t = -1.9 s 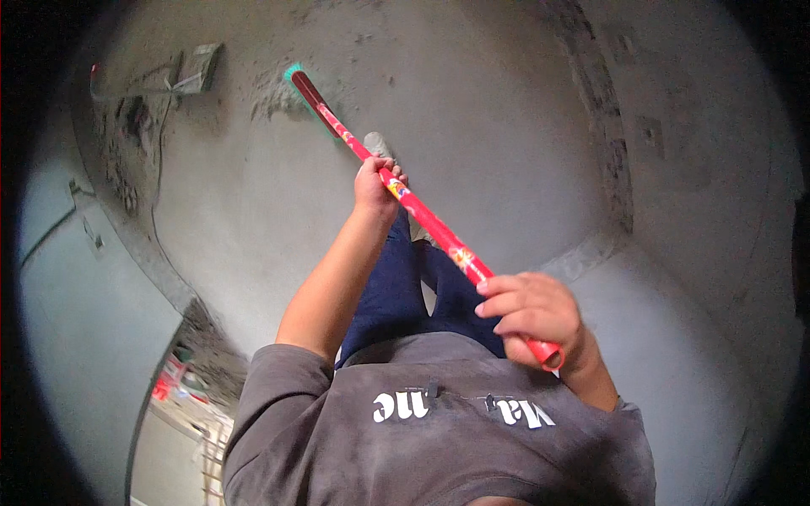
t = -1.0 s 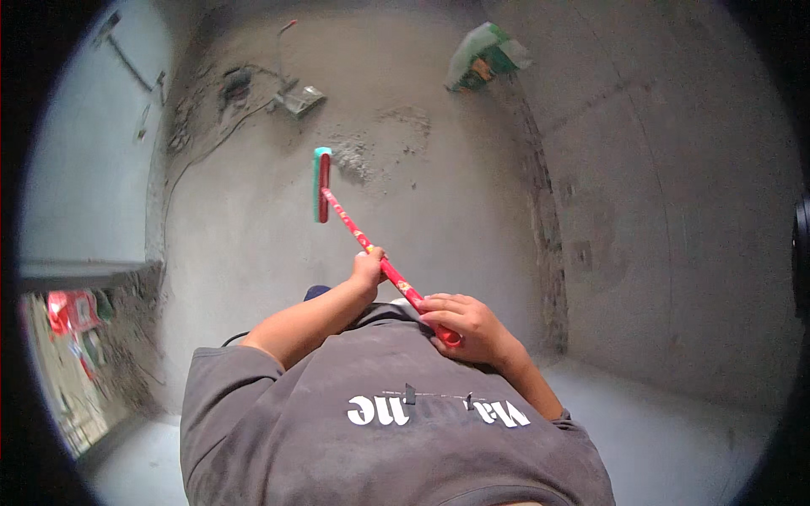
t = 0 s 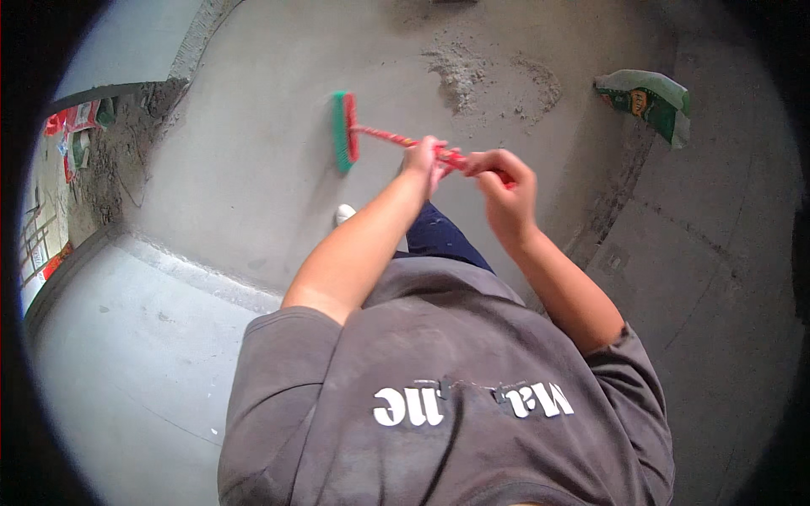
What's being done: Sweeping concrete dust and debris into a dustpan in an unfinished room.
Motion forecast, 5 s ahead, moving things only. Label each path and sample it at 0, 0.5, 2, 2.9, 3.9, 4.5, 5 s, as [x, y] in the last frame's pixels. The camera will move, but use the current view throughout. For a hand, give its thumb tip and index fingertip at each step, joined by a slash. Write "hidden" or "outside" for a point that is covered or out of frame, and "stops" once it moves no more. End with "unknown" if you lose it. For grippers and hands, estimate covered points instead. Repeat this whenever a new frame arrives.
red broom with green bristles: [396, 139] [435, 118] [277, 48] [332, 27] [401, 32] [334, 124] [482, 62]
left hand: [434, 143]/[441, 143] [477, 132]/[476, 135] [336, 68]/[337, 72] [396, 50]/[397, 56] [451, 62]/[451, 66] [353, 134]/[358, 138] [500, 78]/[503, 81]
right hand: [477, 178]/[468, 174] [567, 208]/[574, 186] [323, 34]/[316, 31] [377, 8]/[381, 7] [494, 42]/[489, 34] [415, 146]/[410, 140] [585, 99]/[580, 93]

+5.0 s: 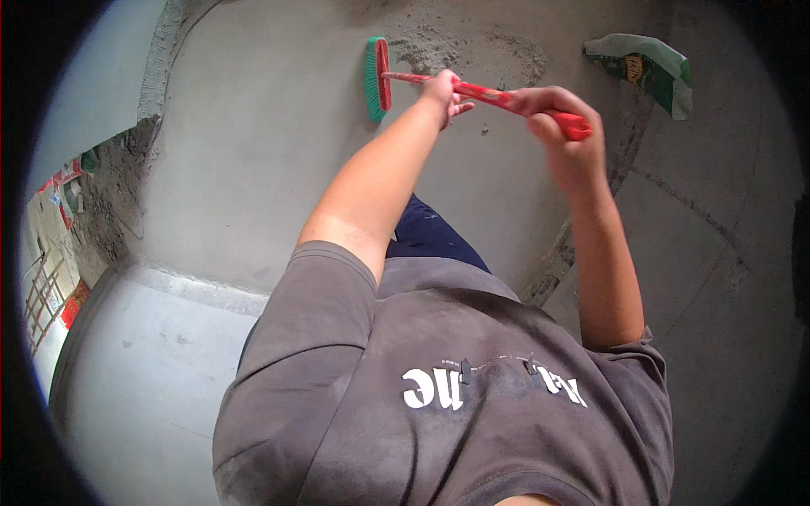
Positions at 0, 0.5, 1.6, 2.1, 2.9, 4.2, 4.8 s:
red broom with green bristles: [421, 80] [364, 179] [308, 187] [208, 176] outside outside outside
left hand: [456, 82]/[461, 84] [389, 170]/[393, 169] [335, 179]/[336, 177] [247, 167]/[247, 166] [284, 20]/[288, 25] [349, 18]/[351, 23] outside
right hand: [534, 124]/[527, 118] [459, 207]/[462, 205] [417, 275]/[409, 266] [268, 203]/[258, 197] outside outside outside

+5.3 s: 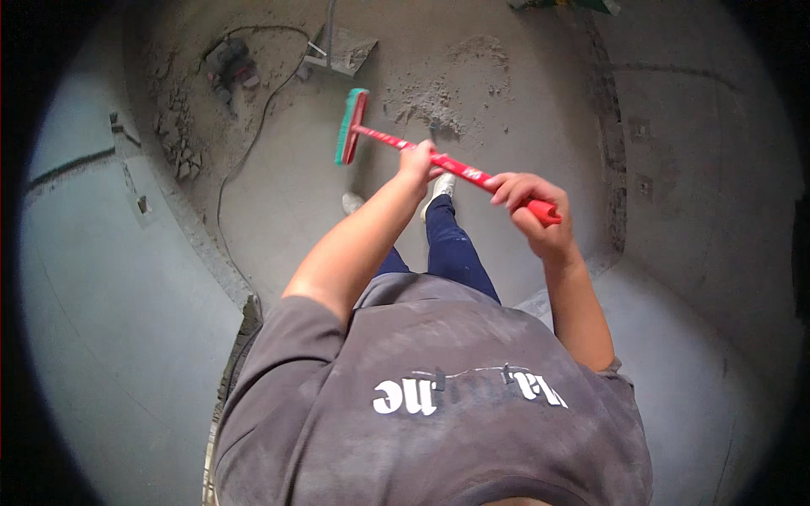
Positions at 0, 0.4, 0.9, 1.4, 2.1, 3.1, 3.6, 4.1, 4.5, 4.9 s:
red broom with green bristles: [400, 144] [397, 147] [519, 124] [476, 143] [518, 140] [518, 162] [524, 202] [555, 165] [576, 114] [564, 119]
long-handled metal dustpan: [342, 51] [342, 51] [342, 51] [342, 51] [342, 51] [339, 50] [341, 52] [344, 57] [370, 94] [413, 167]
left hand: [429, 147]/[428, 148] [409, 147]/[405, 147] [525, 136]/[514, 136] [468, 149]/[465, 148] [540, 151]/[529, 146] [334, 17]/[326, 8] [316, 15]/[309, 18] [295, 44]/[293, 46] [358, 128]/[353, 136] [400, 189]/[401, 200]
right hand: [514, 204]/[508, 202] [498, 166]/[498, 165] [625, 176]/[625, 174] [566, 174]/[564, 170] [645, 186]/[621, 172] [495, 281]/[498, 285] [486, 297]/[482, 303] [536, 243]/[534, 249] [572, 146]/[569, 152] [565, 143]/[563, 150]

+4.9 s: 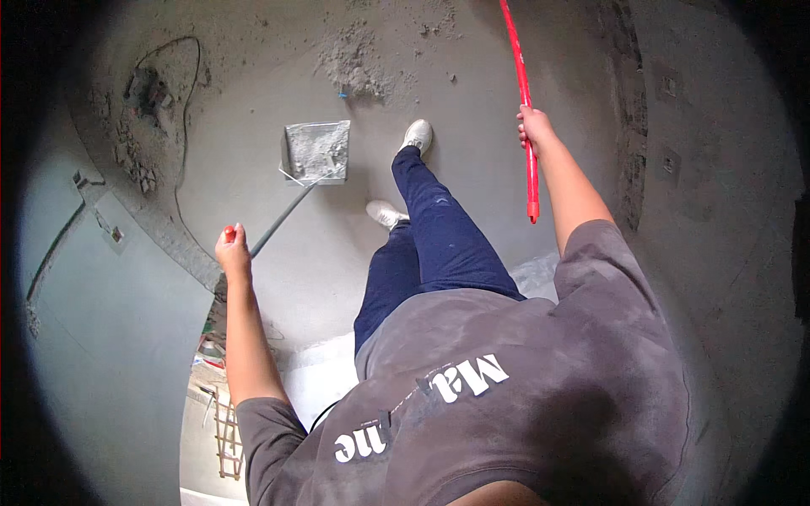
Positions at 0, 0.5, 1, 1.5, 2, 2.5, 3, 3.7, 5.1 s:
red broom with green bristles: [520, 66] [511, 109] [511, 164] [543, 178] [549, 119] [463, 167] [442, 182] [497, 114] [477, 174]
long-handled metal dustpan: [316, 153] [336, 168] [350, 193] [364, 196] [357, 177] [334, 186] [327, 198] [317, 205] [317, 213]
left hand: [238, 225]/[240, 238] [281, 224]/[278, 232] [248, 226]/[249, 238] [266, 239]/[260, 255] [276, 237]/[269, 246] [284, 235]/[277, 239] [288, 237]/[281, 240] [296, 232]/[292, 236] [299, 231]/[293, 234]
right hand: [520, 106]/[518, 117] [513, 134]/[509, 147] [508, 188]/[502, 186] [533, 199]/[535, 204] [539, 146]/[545, 137] [501, 246]/[506, 229] [502, 277]/[505, 262] [560, 178]/[561, 169] [531, 250]/[537, 235]

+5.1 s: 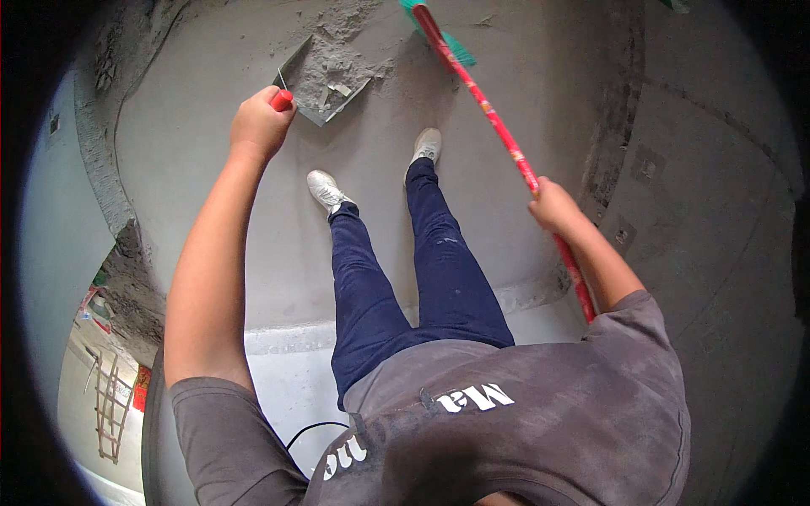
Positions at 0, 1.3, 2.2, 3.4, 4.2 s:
red broom with green bristles: [492, 116] [428, 127] [446, 108] [444, 95] [511, 41]
right hand: [534, 203]/[539, 191] [505, 232]/[508, 220] [517, 207]/[517, 197] [525, 198]/[527, 188] [542, 87]/[543, 88]

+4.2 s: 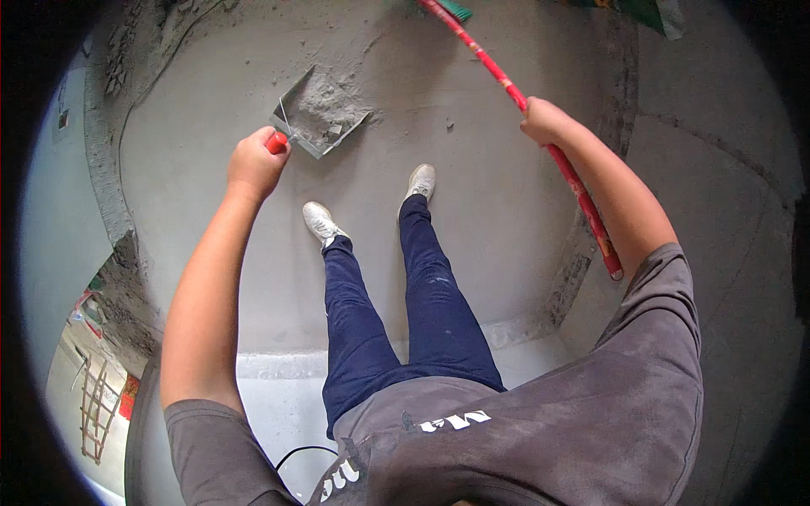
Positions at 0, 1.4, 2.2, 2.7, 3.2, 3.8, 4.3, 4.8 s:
red broom with green bristles: [501, 78] [442, 148] [427, 154] [525, 146] [522, 161] [507, 196] [545, 191] [663, 124]
long-handled metal dustpan: [319, 114] [315, 121] [302, 123] [290, 130] [281, 127] [285, 105] [112, 184] [385, 10]
left hand: [286, 142]/[272, 144] [293, 140]/[283, 142] [259, 241]/[246, 254] [241, 300]/[237, 311] [254, 298]/[250, 305] [200, 155]/[193, 170] [112, 126]/[107, 138] outside
right hand: [530, 125]/[532, 126] [487, 217]/[490, 205] [515, 295]/[516, 283] [551, 252]/[552, 248] [550, 268]/[550, 264] [509, 286]/[508, 283] [539, 194]/[534, 193] [682, 141]/[671, 129]

